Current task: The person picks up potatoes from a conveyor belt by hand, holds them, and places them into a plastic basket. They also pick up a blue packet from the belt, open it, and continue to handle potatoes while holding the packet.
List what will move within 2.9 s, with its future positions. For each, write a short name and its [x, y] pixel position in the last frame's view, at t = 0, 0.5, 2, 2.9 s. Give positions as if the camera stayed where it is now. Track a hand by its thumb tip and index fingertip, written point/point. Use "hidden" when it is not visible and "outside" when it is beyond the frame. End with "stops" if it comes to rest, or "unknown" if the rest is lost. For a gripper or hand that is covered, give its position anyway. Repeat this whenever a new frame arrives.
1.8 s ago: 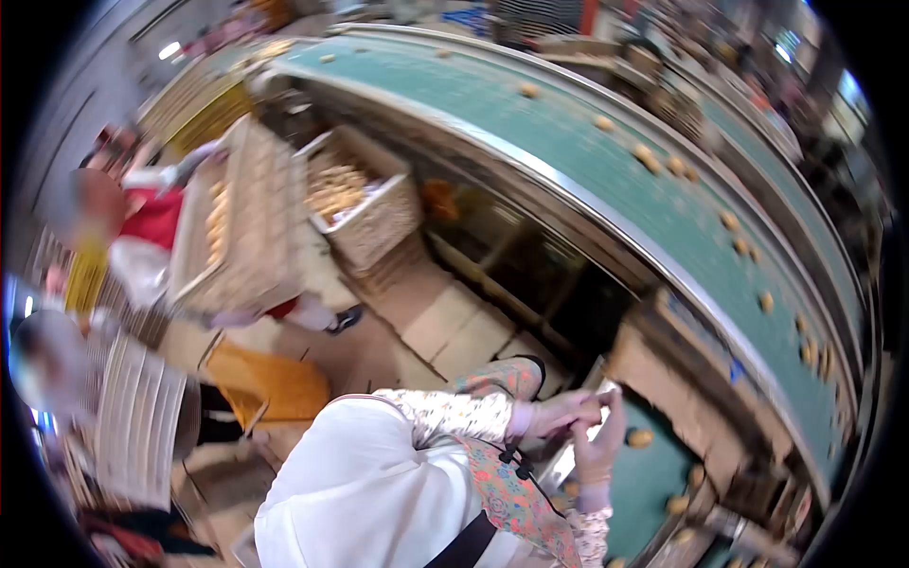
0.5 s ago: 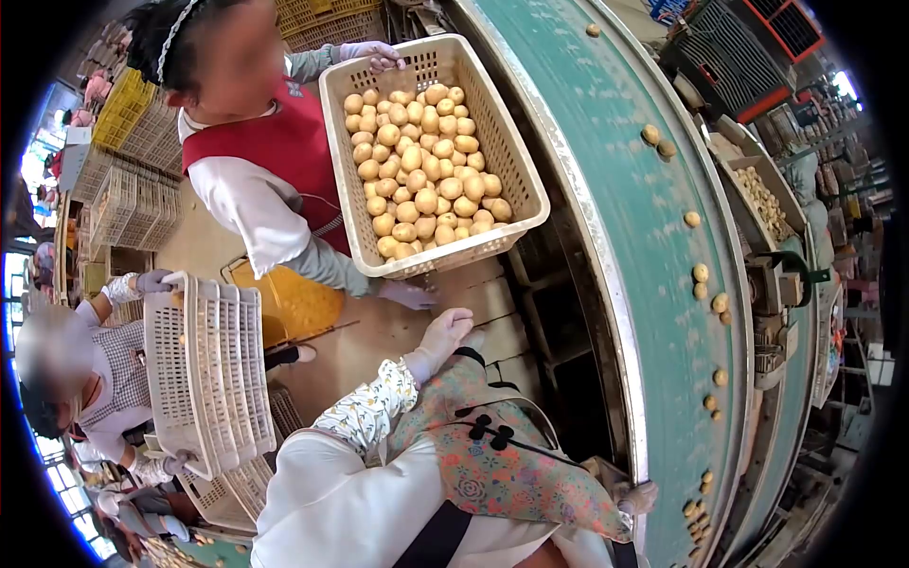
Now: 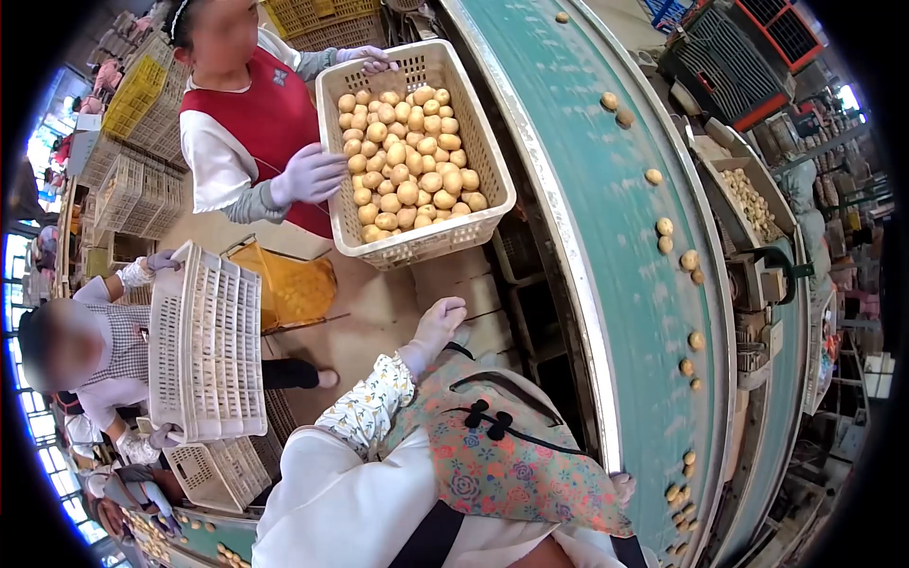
left hand: [464, 310]/[465, 304] [416, 267]/[397, 245] [389, 142]/[377, 139] [430, 188]/[428, 176]
right hand: [630, 470]/[632, 472] [596, 371]/[618, 357] [542, 264]/[570, 240] [550, 265]/[577, 239]

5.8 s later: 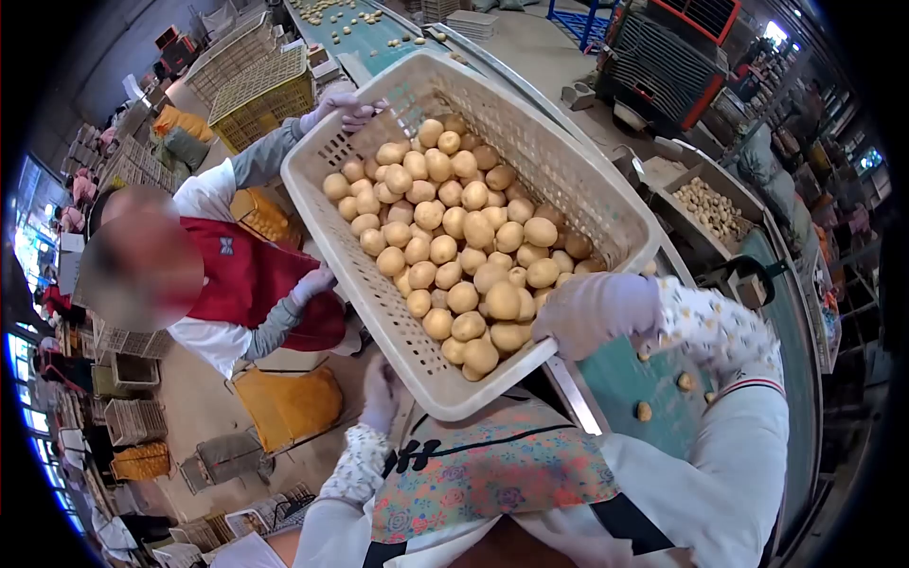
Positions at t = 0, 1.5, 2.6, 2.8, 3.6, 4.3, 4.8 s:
beige plastic basket of potatoes: [462, 234] [505, 198] [779, 460] [800, 491] [767, 538] [776, 526] [772, 551]
left hand: [379, 355]/[394, 344] [291, 155]/[299, 146] [799, 282]/[773, 252] unknown
right hand: [564, 344]/[556, 342] [642, 254]/[642, 237] [816, 511]/[827, 482] unknown

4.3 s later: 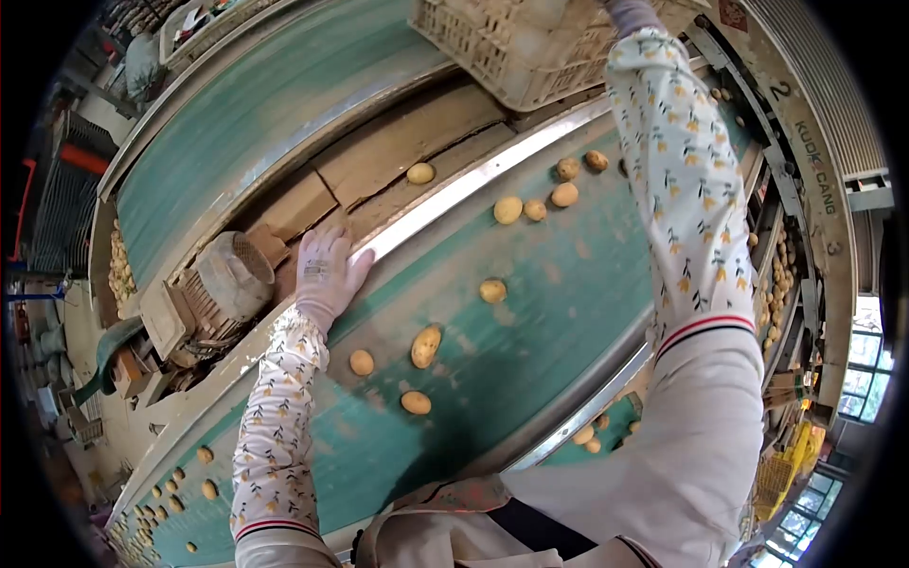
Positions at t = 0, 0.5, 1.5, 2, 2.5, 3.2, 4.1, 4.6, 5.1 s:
beige plastic basket of potatoes: [547, 40] [606, 45] stops
white plastic basket of potatoes: hidden hidden outside outside outside outside outside [530, 561] outside
left hand: [371, 265]/[347, 238] [355, 254]/[339, 233] outside outside outside outside outside [423, 564]/[435, 556] outside/[421, 559]
right hand: outside [610, 184]/[622, 159] outside outside [666, 562]/[668, 558] [668, 565]/[663, 564] [653, 556]/[660, 548] [606, 547]/[614, 536] [618, 554]/[615, 545]

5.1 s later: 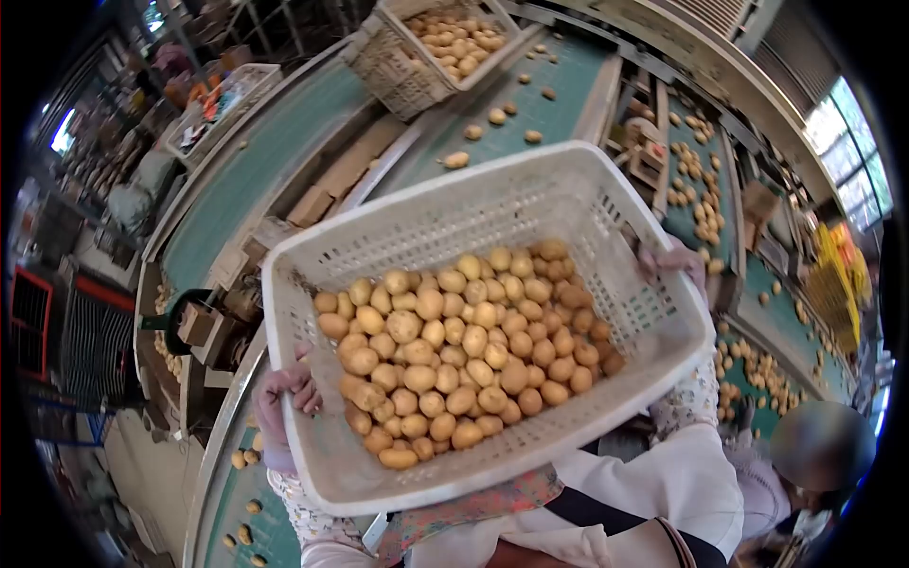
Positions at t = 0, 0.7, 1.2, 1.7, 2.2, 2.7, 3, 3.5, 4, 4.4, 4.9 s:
white plastic basket of potatoes: [483, 334] [355, 104] [352, 104] [431, 110] stops
large oblong yellow potato: hidden [454, 206] [454, 206] [454, 206] [427, 305] [476, 386] [452, 465] [437, 469] [441, 454] stops
oval tan potato: hidden [427, 248] [427, 248] [427, 248] [427, 248] [427, 248] [427, 248] [427, 248] [427, 248] [432, 345] [441, 467]
oval yellow potato: hidden hidden hidden [287, 497] [287, 497] [287, 497] [287, 497] [273, 536] [304, 529] [320, 496] [416, 463]
plump yellow potato: hidden [512, 192] [512, 192] [512, 192] [512, 192] [512, 192] [512, 192] [512, 192] [493, 239] [491, 321] [422, 413]
left hand: [285, 374]/[304, 347] [236, 164]/[241, 159] [234, 104]/[239, 107] [398, 214]/[375, 181] [490, 412]/[457, 412] outside [375, 536]/[341, 530] [262, 535]/[261, 545] [308, 531]/[286, 531] [330, 497]/[312, 490] [410, 467]/[415, 459]
right hand: [665, 260]/[638, 244] [502, 29]/[492, 21] [411, 14]/[408, 12] [522, 160]/[521, 141] [427, 304]/[418, 285] [493, 371]/[482, 347] [423, 487]/[409, 475] [410, 502]/[401, 495] [457, 271]/[462, 267] [475, 342]/[464, 335] [417, 414]/[401, 416]

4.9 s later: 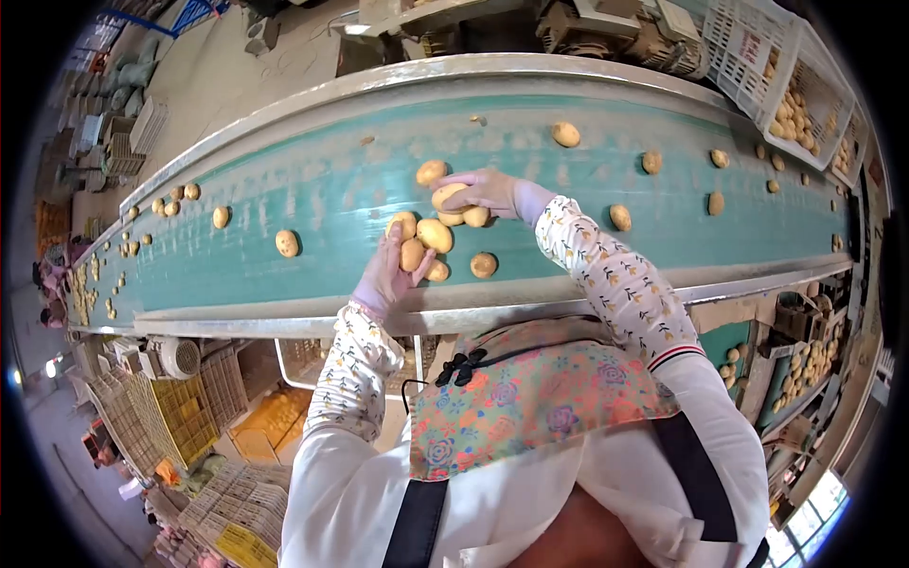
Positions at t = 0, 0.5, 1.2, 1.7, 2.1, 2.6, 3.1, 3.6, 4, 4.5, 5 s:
large oblong yellow potato: [435, 236] [513, 219] hidden hidden hidden hidden hidden hidden hidden hidden hidden
oval tan potato: [412, 254] [477, 237] hidden hidden hidden hidden hidden hidden hidden hidden hidden
oval yellow potato: [402, 226] [484, 191] hidden hidden hidden hidden hidden hidden hidden hidden hidden
plump yellow potato: [450, 197] [548, 204] hidden hidden hidden hidden hidden hidden hidden hidden hidden
smooth tan potato: [452, 216] [560, 211] hidden hidden hidden hidden hidden hidden hidden hidden hidden
round golden potato: [565, 135] [565, 135] [566, 138] [720, 251] [747, 400] hidden hidden hidden hidden hidden hidden
large pale potato: hidden hidden hidden hidden hidden hidden hidden [751, 421] [755, 395] [734, 303] hidden
left hand: [393, 227]/[403, 225] [519, 191]/[522, 189] [572, 168]/[560, 140] [725, 265]/[739, 235] [662, 154]/[663, 130] [779, 297]/[796, 291] [775, 285]/[792, 278] [774, 285]/[793, 278] [780, 306]/[791, 290] [743, 304]/[735, 286] [611, 238]/[593, 214]
right hand: [445, 198]/[433, 185] [606, 187]/[565, 188] [746, 273]/[747, 266] [725, 235]/[716, 223] [748, 396]/[736, 388] [735, 409]/[733, 406] [730, 410]/[729, 414] [754, 415]/[751, 429] [754, 402]/[758, 392] [758, 311]/[775, 287] [724, 287]/[725, 281]

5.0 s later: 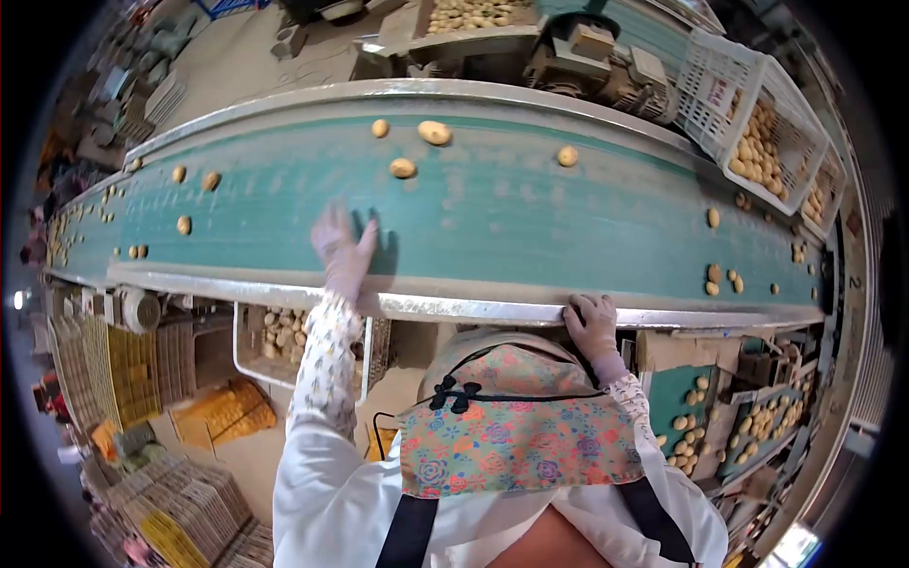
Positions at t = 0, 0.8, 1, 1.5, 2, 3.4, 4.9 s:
dark brown potato: [713, 273] [713, 273] [713, 273] [736, 308] [752, 337] hidden hidden
left hand: [373, 225]/[341, 195] [575, 266]/[584, 239] [529, 250]/[524, 249] [584, 286]/[580, 284] [648, 251]/[657, 222] [631, 279]/[629, 256] [657, 265]/[659, 253]
right hand: [569, 309]/[573, 302] [706, 319]/[704, 313] [727, 341]/[739, 343] [689, 291]/[694, 274] [733, 345]/[749, 348] [722, 221]/[721, 212] [744, 260]/[746, 247]

